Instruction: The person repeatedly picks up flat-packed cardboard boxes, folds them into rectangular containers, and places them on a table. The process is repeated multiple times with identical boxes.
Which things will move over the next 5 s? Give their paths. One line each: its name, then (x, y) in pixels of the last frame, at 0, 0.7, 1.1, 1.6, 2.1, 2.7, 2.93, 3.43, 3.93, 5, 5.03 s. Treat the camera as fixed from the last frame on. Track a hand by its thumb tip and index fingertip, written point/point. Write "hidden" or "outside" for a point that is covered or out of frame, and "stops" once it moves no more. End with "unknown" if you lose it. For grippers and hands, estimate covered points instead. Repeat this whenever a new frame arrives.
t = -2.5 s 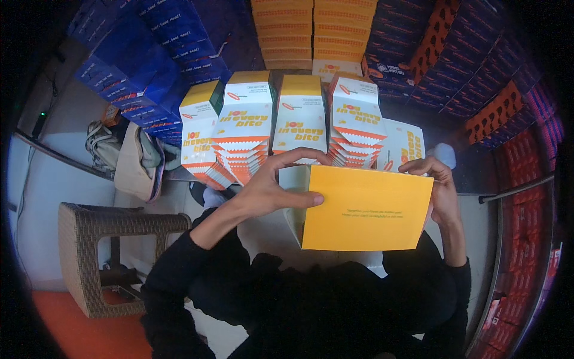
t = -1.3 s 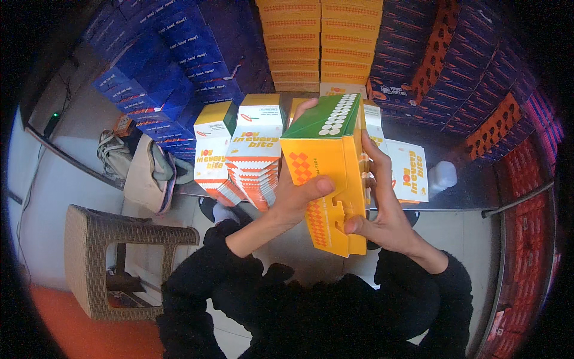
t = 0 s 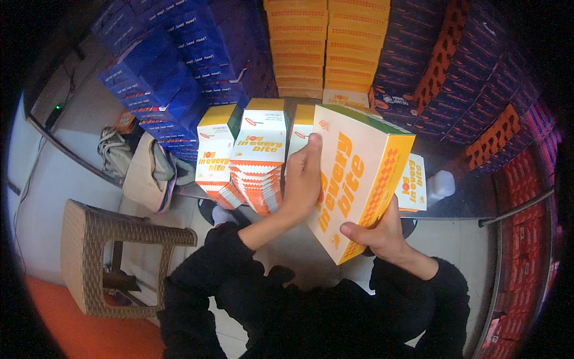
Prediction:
yellow and white cardboard food box: (359, 180) (359, 190) (334, 238) (350, 49) (346, 95) stops
yellow and white cardboard food box: (411, 181) (411, 181) (411, 181) (411, 181) (411, 181) (411, 181) (411, 181) (399, 201) (385, 209) (367, 251) (364, 249)
left hand: (313, 133)/(335, 156) (317, 149)/(331, 170) (326, 200)/(323, 213) (335, 233)/(343, 247) (317, 253)/(324, 251) (316, 256)/(323, 248) (317, 258)/(320, 250) (312, 272)/(311, 263) (361, 240)/(351, 169) (351, 251)/(348, 237) (345, 247)/(344, 237)
right hand: (341, 230)/(351, 184) (343, 237)/(365, 171) (391, 248)/(365, 240) (398, 84)/(393, 49) (379, 113)/(366, 94) (365, 112)/(367, 99) (379, 109)/(379, 94) (399, 232)/(390, 208) (390, 194)/(400, 150) (362, 228)/(366, 188) (365, 227)/(367, 187)

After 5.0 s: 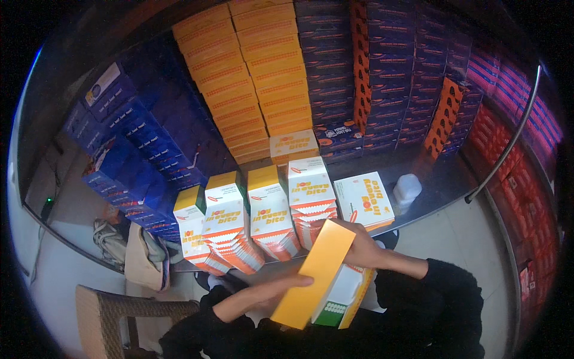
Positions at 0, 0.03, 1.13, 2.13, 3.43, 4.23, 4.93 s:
yellow and white cardboard food box: (327, 276) (323, 275) (287, 258) (292, 269) (307, 238) (305, 265) (296, 260)
left hand: (317, 280)/(319, 269) (310, 278)/(315, 270) (236, 237)/(225, 213) (240, 248)/(250, 233) (277, 246)/(262, 220) (270, 258)/(276, 236) (280, 255)/(282, 237)
right hand: (321, 259)/(314, 224) (323, 257)/(315, 223) (343, 239)/(334, 199) (358, 244)/(343, 208) (345, 216)/(351, 192) (353, 221)/(354, 216) (346, 245)/(337, 207)

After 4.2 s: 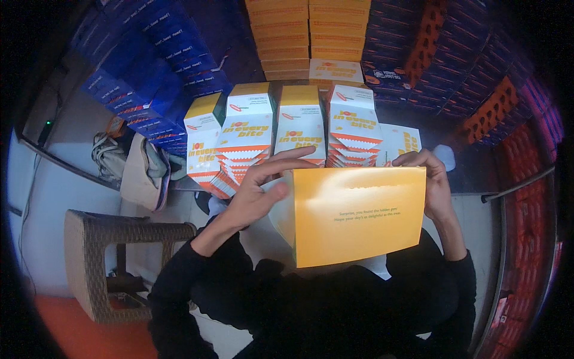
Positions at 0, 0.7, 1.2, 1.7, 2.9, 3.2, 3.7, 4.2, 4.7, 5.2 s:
yellow and white cardboard food box: (354, 215) (342, 205) (329, 170) (312, 170) (346, 161) (318, 181) (310, 240) (277, 47) (265, 64) (276, 67)
left hand: (301, 195)/(314, 167) (310, 193)/(316, 171) (342, 210)/(304, 101) (323, 166)/(302, 106) (286, 120)/(313, 140) (271, 124)/(301, 150) (310, 186)/(323, 209) (307, 233)/(323, 235) (295, 244)/(312, 239) (291, 243)/(309, 234)
right hand: (400, 175)/(403, 169) (390, 200)/(393, 153) (336, 218)/(362, 134) (322, 225)/(348, 131) (323, 231)/(330, 173) (303, 238)/(327, 164) (366, 228)/(332, 191) (304, 64)/(297, 40) (293, 76)/(283, 53) (301, 77)/(292, 57)

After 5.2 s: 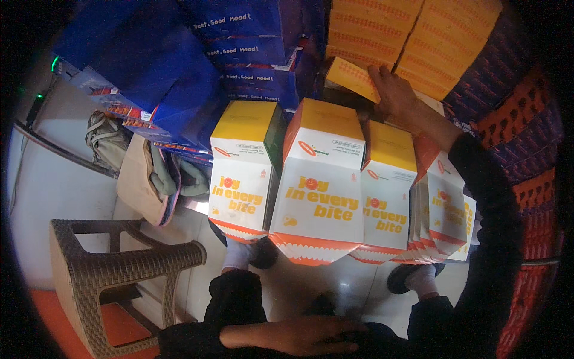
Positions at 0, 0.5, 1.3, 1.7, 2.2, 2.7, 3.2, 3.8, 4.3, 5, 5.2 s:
yellow and white cardboard food box: (429, 105) (429, 105) (429, 105) (429, 105) (429, 105) (416, 108) stops
yellow and white cardboard food box: (355, 81) (348, 89) (345, 95) (347, 96) (348, 95) (355, 97) stops
small white clamshell carton with orange trim: (444, 199) (444, 199) (444, 199) (444, 199) (444, 199) (444, 199) (444, 199) (444, 199) (473, 241) (472, 228) (486, 195)
left hand: (354, 353)/(365, 329) (353, 354)/(366, 327) (355, 356)/(369, 329) (358, 352)/(372, 327) (353, 352)/(365, 327) (359, 341)/(372, 317) (357, 334)/(359, 317) (369, 322)/(381, 300) (422, 251)/(443, 210) (407, 238)/(423, 218) (411, 237)/(425, 218)
right hand: (377, 100)/(372, 71) (375, 94)/(362, 73) (366, 115)/(357, 96) (364, 111)/(360, 100) (366, 117)/(361, 101) (413, 120)/(403, 93) (405, 119)/(394, 98) (488, 166)/(490, 159) (440, 267)/(440, 260) (465, 239)/(468, 235) (478, 227)/(485, 219)

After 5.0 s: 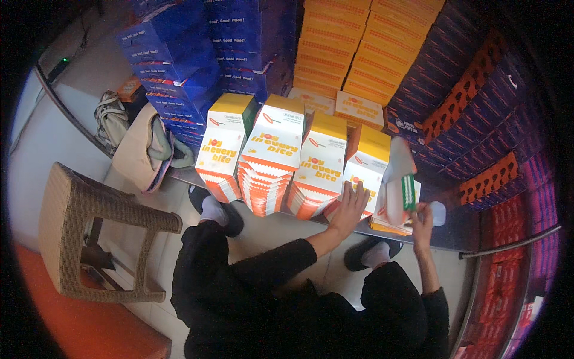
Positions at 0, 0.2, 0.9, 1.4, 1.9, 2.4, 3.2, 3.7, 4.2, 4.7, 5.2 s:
small white clamshell carton with orange trim: (400, 180) (395, 142) (366, 169) (375, 165) (374, 161) (370, 166) (369, 171) (364, 182) (363, 182) (361, 177) (362, 170)
left hand: (353, 209)/(366, 190) (356, 207)/(367, 190) (365, 224)/(365, 213) (392, 182)/(395, 158) (368, 155)/(382, 134) (366, 157)/(383, 139) (359, 174)/(368, 148) (358, 188)/(368, 160) (358, 190)/(368, 161) (370, 199)/(368, 158) (370, 208)/(368, 183)
right hand: (409, 209)/(412, 207) (411, 186)/(416, 179) (360, 201)/(366, 196) (359, 214)/(362, 203) (370, 193)/(373, 178) (376, 185)/(394, 161) (372, 173)/(378, 135) (367, 185)/(377, 144) (365, 183)/(366, 142) (373, 178)/(372, 136) (389, 128)/(396, 104)

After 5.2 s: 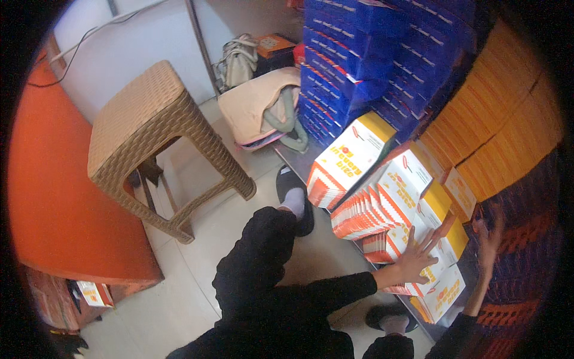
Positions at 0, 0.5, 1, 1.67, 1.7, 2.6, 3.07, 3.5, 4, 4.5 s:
small white clamshell carton with orange trim: (446, 251) (443, 262) hidden hidden hidden (454, 243) (452, 245) (451, 255) stops
left hand: (423, 283)/(434, 262) (426, 284)/(438, 262) (428, 285)/(443, 261) (436, 285)/(449, 259) (437, 283)/(450, 257) (434, 278)/(442, 257) (439, 276)/(446, 263) (436, 343)/(439, 333) (384, 357)/(395, 357) outside/(340, 349)
right hand: (477, 227)/(491, 210) (466, 215)/(476, 206) (505, 165)/(515, 162) (454, 174)/(457, 171) (460, 168)/(464, 164) (391, 150)/(398, 143) (386, 156)/(390, 149) (463, 239)/(470, 227) outside/(397, 343) (419, 312)/(433, 301)

